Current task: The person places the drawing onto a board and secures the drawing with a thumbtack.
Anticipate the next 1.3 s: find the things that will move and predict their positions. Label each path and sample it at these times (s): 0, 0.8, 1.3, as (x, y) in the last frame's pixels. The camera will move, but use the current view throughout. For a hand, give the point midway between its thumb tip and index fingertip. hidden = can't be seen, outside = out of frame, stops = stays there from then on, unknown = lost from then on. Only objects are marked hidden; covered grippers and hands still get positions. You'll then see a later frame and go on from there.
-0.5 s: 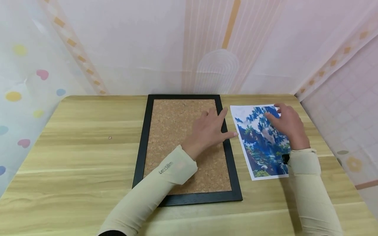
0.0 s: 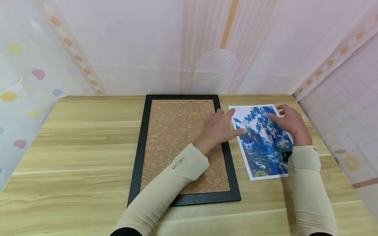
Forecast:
left hand: (231, 119) (243, 119) (239, 116)
right hand: (264, 111) (268, 117) (269, 116)

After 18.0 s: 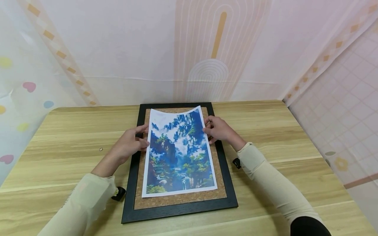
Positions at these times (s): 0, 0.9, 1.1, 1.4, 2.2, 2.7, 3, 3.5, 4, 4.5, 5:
left hand: (141, 133) (141, 136) (142, 135) (142, 135) (142, 143) (142, 143) (142, 142) (145, 136) (133, 121) (106, 123) (100, 132)

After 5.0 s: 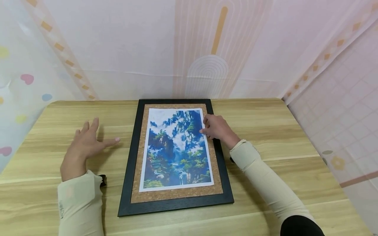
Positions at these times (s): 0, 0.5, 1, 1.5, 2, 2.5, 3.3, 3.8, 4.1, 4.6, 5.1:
small metal thumbtack: hidden hidden (98, 143) (96, 138) (97, 126) (91, 117) (101, 109) (104, 104) (112, 103) (120, 103) (138, 105)
left hand: (99, 127) (93, 137) (91, 143) (90, 137) (91, 126) (85, 116) (96, 107) (99, 103) (107, 103) (116, 103) (131, 104)

